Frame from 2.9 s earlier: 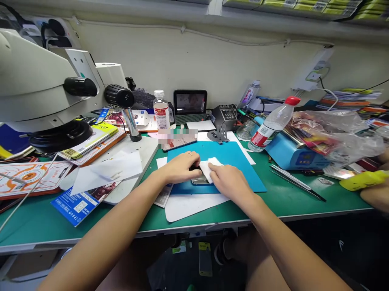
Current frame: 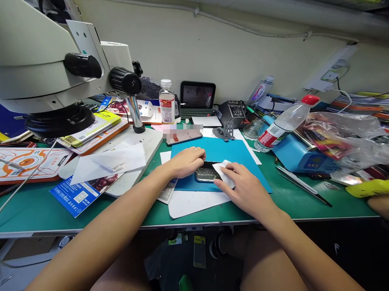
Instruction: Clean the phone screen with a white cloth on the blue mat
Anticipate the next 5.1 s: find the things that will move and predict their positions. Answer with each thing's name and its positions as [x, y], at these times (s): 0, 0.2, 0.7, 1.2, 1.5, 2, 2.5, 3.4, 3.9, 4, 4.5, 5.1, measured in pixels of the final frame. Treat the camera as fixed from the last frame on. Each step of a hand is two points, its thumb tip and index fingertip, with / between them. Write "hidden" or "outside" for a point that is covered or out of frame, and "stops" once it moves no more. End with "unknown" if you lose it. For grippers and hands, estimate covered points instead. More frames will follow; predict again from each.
white cleaning cloth: [224, 172] [223, 170] [220, 166] [214, 164] [229, 179] [230, 177] [224, 170] [219, 169] [216, 167] [217, 167] [220, 167] [228, 174]
right hand: [216, 180]/[218, 171] [214, 177]/[216, 171] [213, 171]/[216, 166] [209, 174]/[212, 167] [217, 192]/[221, 176] [221, 187]/[225, 177] [213, 179]/[219, 173] [208, 180]/[216, 175] [207, 175]/[215, 173] [208, 174]/[216, 173] [212, 175]/[218, 173] [216, 182]/[221, 175]

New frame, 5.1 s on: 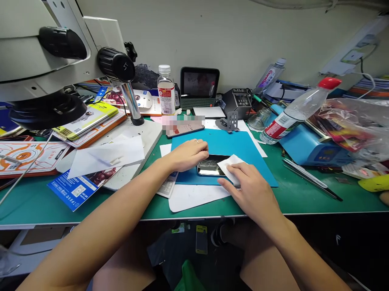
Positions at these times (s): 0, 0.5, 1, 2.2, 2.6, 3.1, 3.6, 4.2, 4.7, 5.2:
white cleaning cloth: [230, 167] [229, 167] [226, 171] [232, 161] [235, 159] [236, 161] [238, 159] [236, 171] [229, 174] [229, 174]
right hand: [218, 175]/[223, 168] [218, 178]/[223, 169] [214, 182]/[220, 169] [235, 167]/[229, 171] [235, 167]/[231, 170] [234, 169]/[233, 168] [236, 167]/[234, 170] [212, 186]/[228, 167] [211, 211]/[221, 172] [213, 212]/[222, 175]

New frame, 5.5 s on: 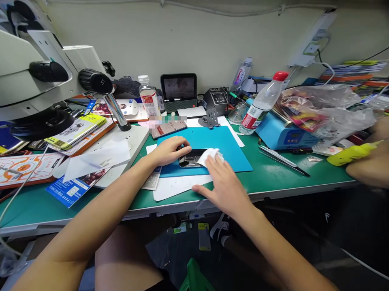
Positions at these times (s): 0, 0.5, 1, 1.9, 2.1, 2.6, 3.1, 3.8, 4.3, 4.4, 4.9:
white cleaning cloth: [210, 158] [211, 159] [217, 161] [216, 154] [211, 156] [202, 155] [215, 152] [188, 158] [216, 153] [221, 154] [213, 153]
left hand: [192, 147]/[189, 150] [212, 172]/[215, 167] [215, 173]/[223, 165] [224, 171]/[222, 157] [223, 175]/[219, 159] [216, 173]/[209, 156] [233, 170]/[221, 152] [194, 174]/[199, 159] [189, 169]/[191, 146] [189, 167]/[192, 146] [195, 166]/[195, 146]
right hand: [192, 187]/[206, 159] [248, 170]/[246, 156] [249, 166]/[249, 157] [248, 165]/[247, 158] [247, 165]/[246, 158] [246, 165]/[247, 158] [245, 165]/[247, 157] [190, 169]/[186, 153] [193, 176]/[198, 152] [196, 177]/[201, 153] [196, 181]/[192, 153]

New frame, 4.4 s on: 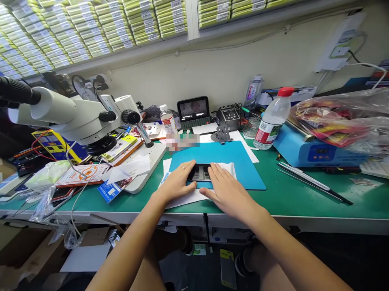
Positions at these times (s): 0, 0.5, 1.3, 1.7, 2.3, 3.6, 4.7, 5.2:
white cleaning cloth: [224, 170] [215, 169] [198, 166] [192, 170] [213, 169] [204, 174] [202, 170] [198, 167]
left hand: [194, 181]/[198, 161] [199, 180]/[199, 161] [190, 182]/[189, 153] [191, 183]/[191, 156] [191, 181]/[192, 158] [194, 180]/[192, 158] [195, 180]/[193, 161] [185, 175]/[191, 159]
right hand: [197, 190]/[207, 168] [196, 194]/[197, 168] [181, 193]/[189, 167] [177, 190]/[178, 168] [199, 187]/[204, 168] [189, 201]/[196, 173] [186, 203]/[192, 172] [179, 190]/[189, 166]

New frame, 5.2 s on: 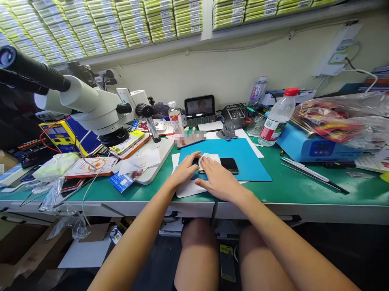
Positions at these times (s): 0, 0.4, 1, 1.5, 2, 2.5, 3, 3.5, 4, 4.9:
white cleaning cloth: [210, 160] [217, 161] [228, 160] [233, 161] [228, 159] [211, 160] [206, 161] [203, 161] [226, 159] [207, 164]
left hand: [197, 167]/[202, 153] [195, 163]/[202, 152] [196, 165]/[202, 154] [207, 171]/[204, 157] [208, 171]/[204, 155] [204, 174]/[202, 152] [199, 170]/[199, 150] [189, 161]/[192, 150] [191, 162]/[198, 155] [191, 160]/[195, 152]
right hand: [193, 180]/[200, 160] [200, 178]/[207, 160] [212, 173]/[220, 158] [215, 173]/[225, 157] [210, 171]/[218, 156] [196, 175]/[203, 159] [191, 179]/[197, 161] [184, 177]/[194, 160] [211, 175]/[220, 159] [188, 184]/[199, 163]

